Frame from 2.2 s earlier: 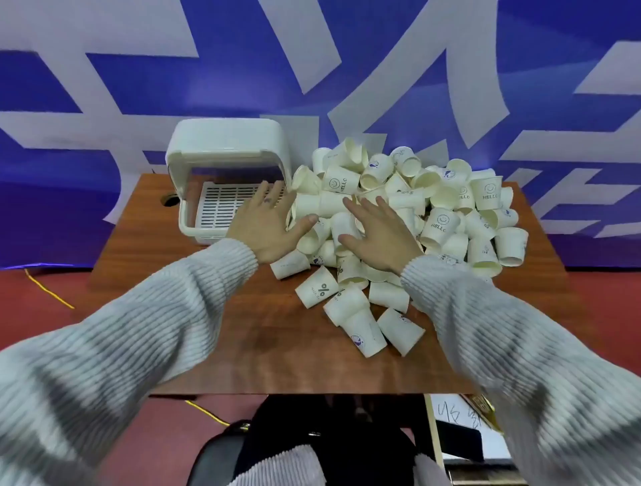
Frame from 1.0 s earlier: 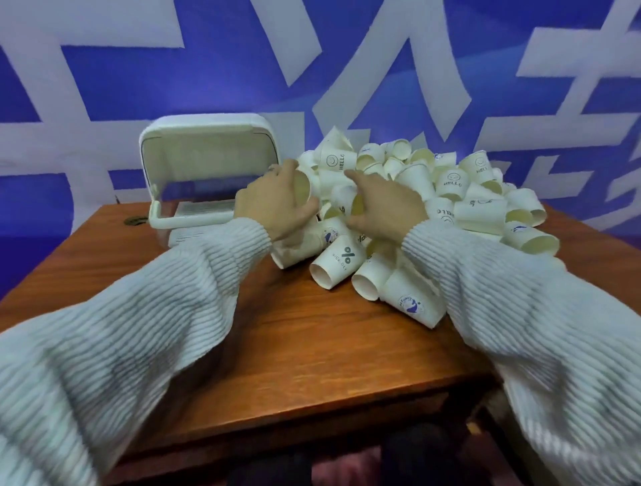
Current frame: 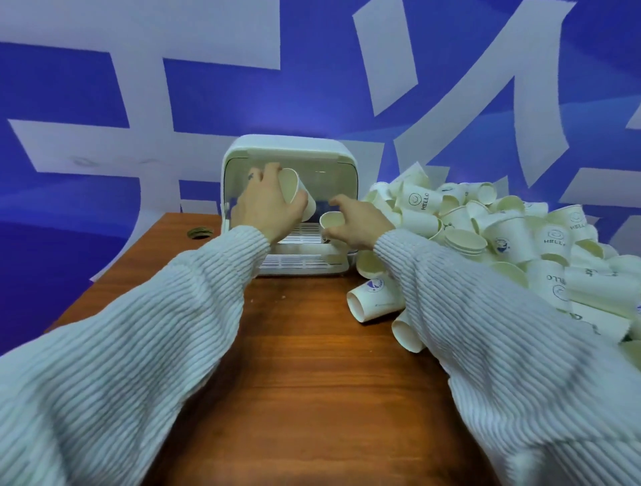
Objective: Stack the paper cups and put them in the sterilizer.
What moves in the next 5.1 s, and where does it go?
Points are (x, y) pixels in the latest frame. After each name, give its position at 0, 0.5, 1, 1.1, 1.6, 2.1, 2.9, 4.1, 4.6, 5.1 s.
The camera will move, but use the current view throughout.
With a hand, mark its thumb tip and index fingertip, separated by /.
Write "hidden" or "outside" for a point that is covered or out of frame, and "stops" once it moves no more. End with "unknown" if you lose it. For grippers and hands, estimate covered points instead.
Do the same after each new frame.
white paper cup: (296, 194) (338, 188) (360, 236) (360, 236) (360, 236) hidden hidden hidden hidden hidden
paper cup with blue logo: (376, 299) (376, 299) (376, 299) (376, 299) (360, 267) (309, 240) (325, 191) hidden hidden hidden
paper cup with percent sign: (424, 320) (424, 320) (424, 320) (424, 320) (423, 290) (343, 197) (339, 224) hidden hidden hidden
paper cup with bear print: hidden hidden hidden hidden hidden hidden hidden (371, 209) (337, 224) (297, 219)
white paper cup: hidden hidden hidden hidden hidden (376, 264) (376, 264) (376, 264) (375, 262) (363, 191)
left hand: (302, 189)/(280, 170) (340, 183)/(326, 157) (368, 222)/(351, 202) (381, 255)/(373, 236) (366, 274)/(347, 254) (319, 243)/(290, 227) (334, 200)/(311, 172) (386, 234)/(351, 177) (356, 237)/(315, 189) (324, 223)/(271, 192)
right hand: (323, 231)/(331, 201) (358, 208)/(364, 184) (398, 261)/(391, 251) (408, 276)/(410, 265) (430, 255)/(412, 246) (349, 195)/(344, 191) (365, 207)/(358, 192) (387, 206)/(383, 208) (382, 257)/(375, 253) (391, 186)/(386, 174)

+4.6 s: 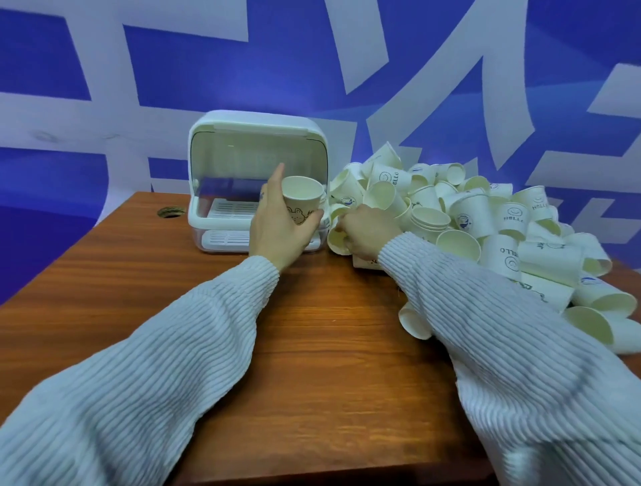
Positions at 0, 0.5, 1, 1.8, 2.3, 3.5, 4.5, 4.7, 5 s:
paper cup with bear print: (301, 198) (262, 192) (265, 201) (298, 157) (312, 192) hidden hidden hidden hidden
white paper cup: (343, 238) (327, 165) (300, 188) hidden hidden hidden hidden hidden hidden
paper cup with blue logo: (367, 262) (367, 262) (367, 262) (367, 262) (367, 262) (343, 220) (263, 148) (289, 151) (304, 185)
white paper cup: hidden hidden hidden (373, 235) (373, 235) (384, 212) (302, 191) hidden hidden
left hand: (321, 211)/(280, 163) (289, 197)/(235, 165) (289, 207)/(238, 176) (313, 167)/(281, 135) (323, 191)/(296, 177) (350, 227)/(329, 182) (282, 164)/(246, 130) (303, 166)/(282, 132) (314, 189)/(297, 179)
right hand: (350, 233)/(344, 230) (357, 162)/(352, 150) (316, 175)/(312, 181) (341, 181)/(338, 174) (359, 199)/(355, 194) (397, 191)/(396, 190) (320, 188)/(312, 185) (316, 185)/(306, 186) (335, 189)/(320, 182)

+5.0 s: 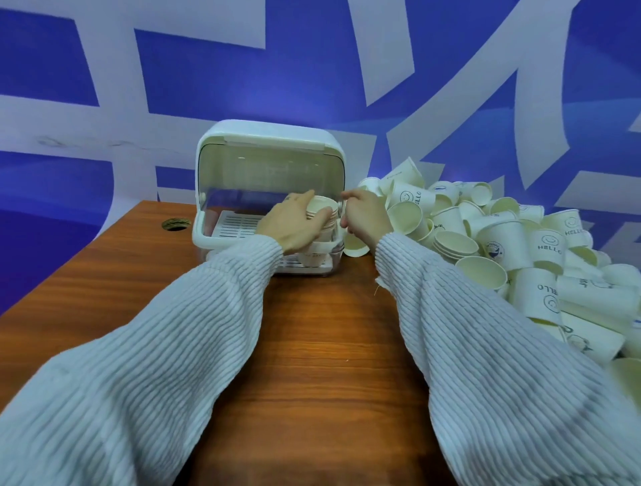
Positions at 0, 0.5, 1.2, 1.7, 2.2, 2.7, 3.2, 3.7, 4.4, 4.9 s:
paper cup with percent sign: (459, 361) (459, 361) (459, 361) (444, 323) (306, 198) (271, 175) (301, 162) (321, 202) hidden hidden
paper cup with HELLO smiley: hidden hidden (468, 283) (459, 264) (373, 183) (312, 201) (319, 203) hidden hidden hidden
paper cup with bear print: (456, 284) (456, 284) (456, 284) (456, 284) (456, 284) hidden hidden hidden (429, 261) (401, 275)
left hand: (330, 209)/(312, 195) (386, 231)/(377, 202) (479, 313)/(454, 302) (456, 302)/(438, 290) (323, 190)/(280, 162) (289, 174)/(250, 146) (313, 168)/(280, 134) (316, 199)/(307, 192) (408, 252)/(399, 215) (458, 286)/(426, 241)
right hand: (352, 209)/(336, 201) (442, 236)/(433, 238) (466, 272)/(472, 267) (467, 256)/(470, 255) (393, 174)/(393, 178) (327, 210)/(305, 203) (344, 202)/(331, 188) (388, 201)/(381, 186) (436, 251)/(444, 260) (445, 261)/(471, 269)

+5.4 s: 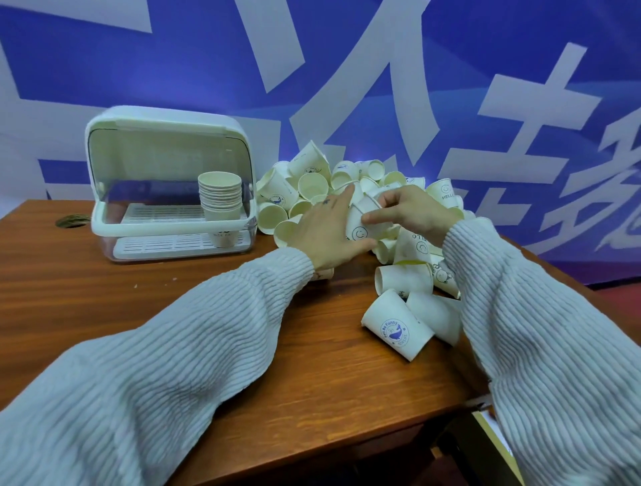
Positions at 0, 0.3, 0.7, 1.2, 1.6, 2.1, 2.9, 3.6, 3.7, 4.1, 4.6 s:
paper cup with bear print: (324, 273) (324, 273) (324, 273) (324, 273) (324, 273) (324, 273) (297, 229) (322, 227) (299, 208) (150, 150) (127, 151)
paper cup with HELLO smiley: (361, 224) (346, 207) (265, 169) (157, 156) (159, 142) (225, 175) hidden hidden hidden hidden hidden
paper cup with percent sign: (373, 208) (385, 198) (336, 159) (220, 164) (215, 179) hidden hidden hidden hidden hidden hidden
paper cup with blue logo: (397, 325) (397, 325) (397, 325) (397, 325) (397, 325) (397, 325) (397, 325) (374, 298) (346, 257) (237, 132) (212, 171)
left hand: (374, 239)/(349, 184) (350, 221)/(337, 182) (283, 163)/(245, 134) (173, 147)/(127, 123) (177, 145)/(124, 114) (228, 171)/(215, 174) (311, 247)/(290, 191) (330, 235)/(309, 194) (309, 216)/(289, 186) (190, 159)/(140, 130) (166, 163)/(127, 142)
right hand: (359, 220)/(380, 219) (391, 182)/(400, 202) (346, 165)/(342, 165) (234, 160)/(213, 153) (236, 194)/(217, 164) (278, 183)/(270, 151) (311, 212)/(314, 199) (366, 287)/(370, 284) (347, 245)/(353, 246) (263, 138)/(255, 140) (231, 175)/(223, 183)

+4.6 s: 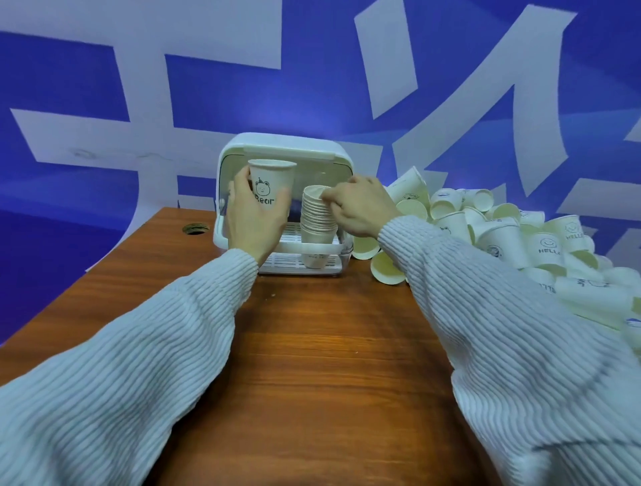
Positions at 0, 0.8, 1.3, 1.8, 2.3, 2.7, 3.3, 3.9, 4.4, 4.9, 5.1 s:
paper cup with bear print: (271, 184) (325, 167) (335, 198) hidden hidden hidden hidden hidden hidden hidden hidden
paper cup with percent sign: (388, 268) (388, 268) (388, 268) (388, 233) (377, 229) (375, 229) (312, 185) (273, 177) (319, 147) (340, 193) hidden
paper cup with HELLO smiley: hidden hidden hidden hidden (425, 271) (438, 269) (428, 292) (428, 292) (428, 292) (428, 292) (437, 293)
paper cup with blue logo: hidden hidden hidden hidden hidden hidden (406, 170) (327, 195) (337, 194) hidden hidden
left hand: (286, 188)/(255, 168) (335, 173)/(311, 141) (338, 194)/(321, 186) (386, 256)/(378, 201) (383, 258)/(364, 192) (380, 259)/(362, 192) (337, 184)/(281, 148) (294, 177)/(249, 149) (338, 156)/(298, 121) (358, 190)/(327, 184) (364, 190)/(355, 177)
right hand: (338, 201)/(327, 208) (364, 207)/(360, 177) (392, 224)/(384, 211) (403, 222)/(399, 223) (428, 278)/(421, 275) (430, 259)/(437, 259) (424, 169)/(422, 171) (342, 200)/(325, 199) (379, 201)/(366, 174) (413, 228)/(402, 222) (399, 261)/(410, 261)

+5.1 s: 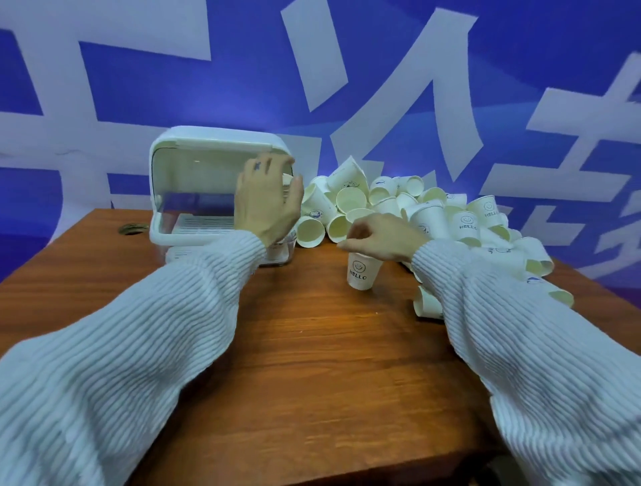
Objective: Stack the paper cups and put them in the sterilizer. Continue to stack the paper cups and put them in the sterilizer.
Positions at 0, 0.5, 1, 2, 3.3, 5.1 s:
paper cup with HELLO smiley: (364, 267) (372, 247) (380, 255) (207, 174) hidden hidden
white paper cup: hidden hidden (418, 215) (273, 170) hidden hidden
stack of paper cups: (287, 205) (287, 205) (287, 205) (287, 205) (262, 194) (281, 200)
white paper cup with dark print: (428, 303) (428, 303) (428, 303) hidden hidden (446, 301)
paper cup with blue logo: (473, 341) (473, 341) (473, 341) hidden hidden (490, 343)
left hand: (296, 178)/(289, 166) (386, 259)/(345, 202) (385, 268)/(357, 211) (233, 182)/(186, 146) (279, 196)/(247, 165) (448, 328)/(431, 291)
right hand: (337, 243)/(349, 244) (376, 222)/(376, 223) (423, 225)/(414, 199) (289, 170)/(270, 168) (318, 177)/(315, 150) (480, 358)/(485, 321)

